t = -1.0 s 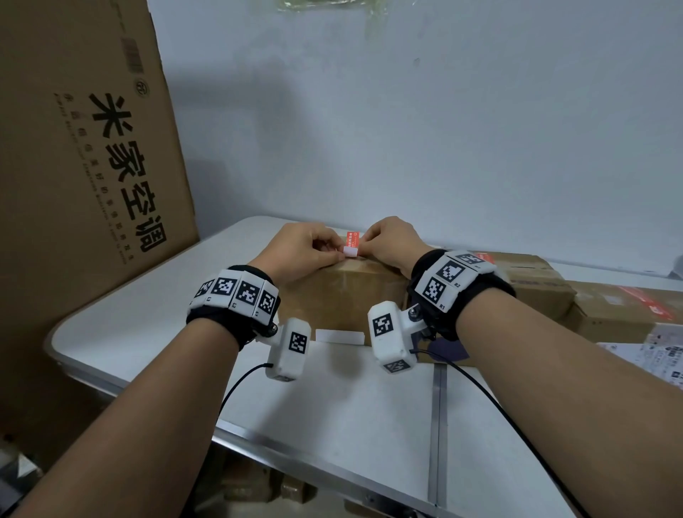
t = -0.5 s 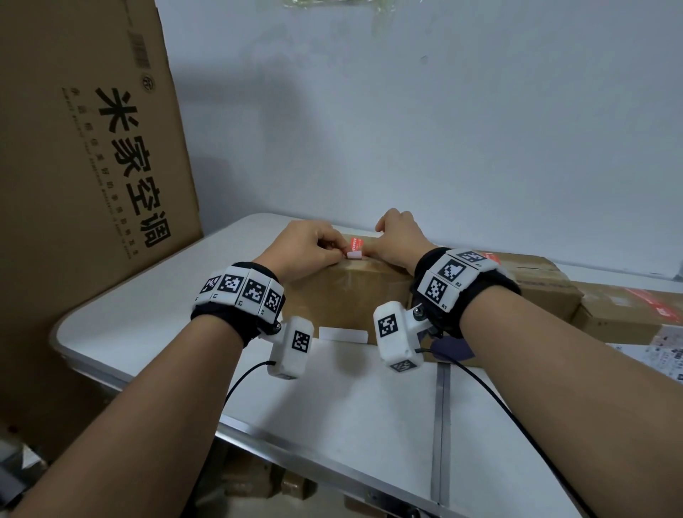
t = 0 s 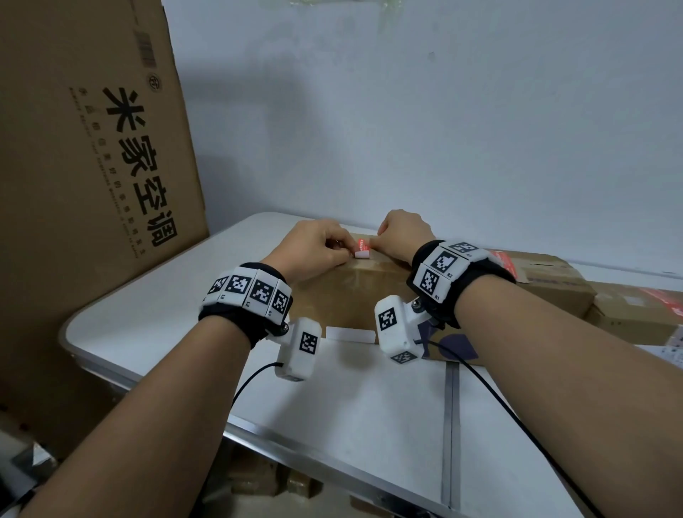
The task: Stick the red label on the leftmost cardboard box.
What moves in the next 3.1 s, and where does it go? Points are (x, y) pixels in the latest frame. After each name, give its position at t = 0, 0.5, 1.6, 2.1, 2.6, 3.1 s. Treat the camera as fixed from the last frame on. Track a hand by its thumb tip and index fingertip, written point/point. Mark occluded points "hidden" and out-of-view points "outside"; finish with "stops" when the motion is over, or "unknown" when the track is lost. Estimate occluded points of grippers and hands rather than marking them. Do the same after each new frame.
left hand: (349, 253)/(359, 253) (352, 245)/(367, 241) (351, 245)/(364, 241) (349, 245)/(363, 239) (341, 253)/(359, 251) (324, 259)/(354, 259)
right hand: (367, 237)/(382, 235) (381, 236)/(382, 238) (373, 252)/(360, 254) (386, 257)/(359, 261) stops

